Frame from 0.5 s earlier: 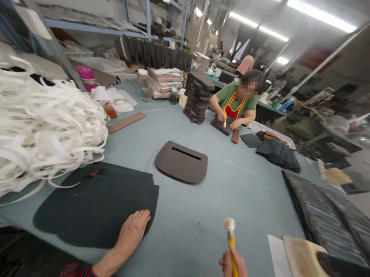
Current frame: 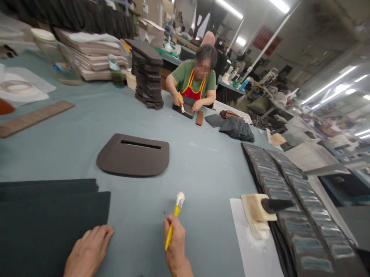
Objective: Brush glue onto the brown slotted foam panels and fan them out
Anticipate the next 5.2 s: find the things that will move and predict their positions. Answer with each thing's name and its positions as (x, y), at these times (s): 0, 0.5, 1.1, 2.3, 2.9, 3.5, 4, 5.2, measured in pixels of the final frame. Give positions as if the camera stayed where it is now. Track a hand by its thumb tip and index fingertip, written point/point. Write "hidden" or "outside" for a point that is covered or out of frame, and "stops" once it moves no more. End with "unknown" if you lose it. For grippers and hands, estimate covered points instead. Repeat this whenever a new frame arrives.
yellow-handled glue brush: (175, 218) (193, 212) (201, 200) (228, 177) (97, 143) (159, 135) (168, 168) (120, 139)
dark green fabric piece: (49, 235) (77, 232) (83, 229) (197, 190) stops
right hand: (167, 221)/(165, 221) (187, 217)/(185, 216) (194, 206)/(192, 203) (223, 180)/(224, 174) (98, 140)/(99, 141) (157, 131)/(158, 136) (170, 164)/(169, 169) (121, 138)/(120, 138)

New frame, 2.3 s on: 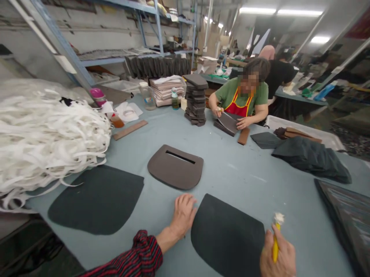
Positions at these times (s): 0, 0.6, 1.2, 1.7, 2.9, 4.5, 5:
yellow-handled glue brush: (277, 234) (149, 153) (194, 152) (194, 189) (163, 152) (196, 175) (207, 191)
brown slotted foam panel: (176, 167) (176, 167) (176, 167) (176, 167) (176, 167) (168, 162) (183, 191)
left hand: (194, 209)/(197, 202) (166, 181)/(170, 172) (168, 179)/(170, 173) (169, 178)/(170, 174) (164, 174)/(168, 169) (179, 157)/(180, 160) unknown
right hand: (265, 234)/(269, 226) (149, 151)/(150, 152) (192, 149)/(193, 153) (196, 185)/(195, 190) (163, 151)/(163, 151) (191, 174)/(190, 171) (196, 186)/(201, 187)

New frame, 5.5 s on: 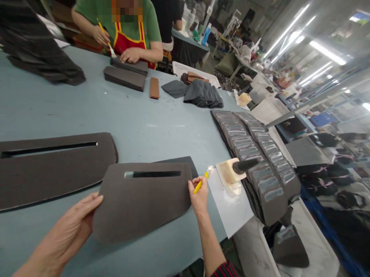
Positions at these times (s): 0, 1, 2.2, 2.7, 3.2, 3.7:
yellow-handled glue brush: (203, 180) (206, 166) stops
brown slotted foam panel: (145, 199) (171, 180) stops
left hand: (115, 198)/(115, 195) (137, 191)/(129, 192) stops
right hand: (190, 181)/(195, 182) (198, 168)/(198, 170) stops

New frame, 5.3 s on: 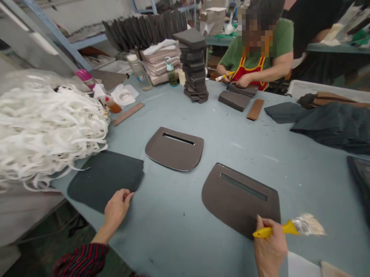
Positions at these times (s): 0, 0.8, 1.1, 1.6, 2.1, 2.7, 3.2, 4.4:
yellow-handled glue brush: (288, 228) (213, 220) (270, 236) (298, 244) (299, 244) (292, 225) (159, 137) hidden
dark green fabric piece: (106, 182) (176, 221) (217, 221) (235, 218) (236, 220) (225, 211) stops
left hand: (133, 192)/(131, 192) (159, 210)/(152, 208) (192, 208)/(187, 206) (206, 202)/(201, 192) (218, 213)/(214, 214) (143, 201)/(146, 198) (165, 167)/(165, 158) (165, 162)/(167, 157)
right hand: (258, 217)/(263, 221) (210, 233)/(204, 226) (259, 239)/(252, 235) (279, 239)/(276, 238) (280, 239)/(276, 237) (271, 221)/(278, 214) (156, 137)/(160, 137) unknown

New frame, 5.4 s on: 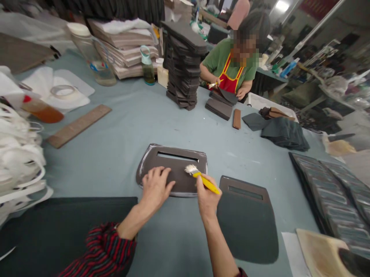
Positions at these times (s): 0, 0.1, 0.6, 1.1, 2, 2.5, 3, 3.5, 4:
yellow-handled glue brush: (202, 178) (178, 164) (188, 160) (219, 169) (213, 178) (288, 240) (303, 243) (299, 239) (297, 237)
brown slotted foam panel: (172, 171) (172, 171) (172, 171) (172, 171) (172, 184) (214, 235) (246, 234) (244, 230) (244, 230)
left hand: (169, 180)/(168, 170) (172, 184)/(172, 172) (174, 186)/(173, 174) (178, 183)/(176, 173) (180, 186)/(180, 177) unknown
right hand: (199, 179)/(199, 176) (177, 165)/(176, 163) (188, 161)/(188, 158) (216, 167)/(215, 164) (204, 180)/(204, 179) (271, 234)/(274, 236) (291, 241)/(288, 242) (286, 234)/(285, 237) (285, 234)/(284, 236)

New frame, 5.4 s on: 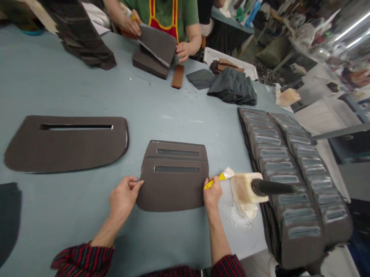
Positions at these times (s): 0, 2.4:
yellow-handled glue brush: (219, 178) (185, 194)
dark green fabric piece: (8, 222) (139, 213)
left hand: (141, 181)/(135, 182) (117, 216)/(118, 211)
right hand: (209, 179)/(210, 181) (178, 205)/(175, 203)

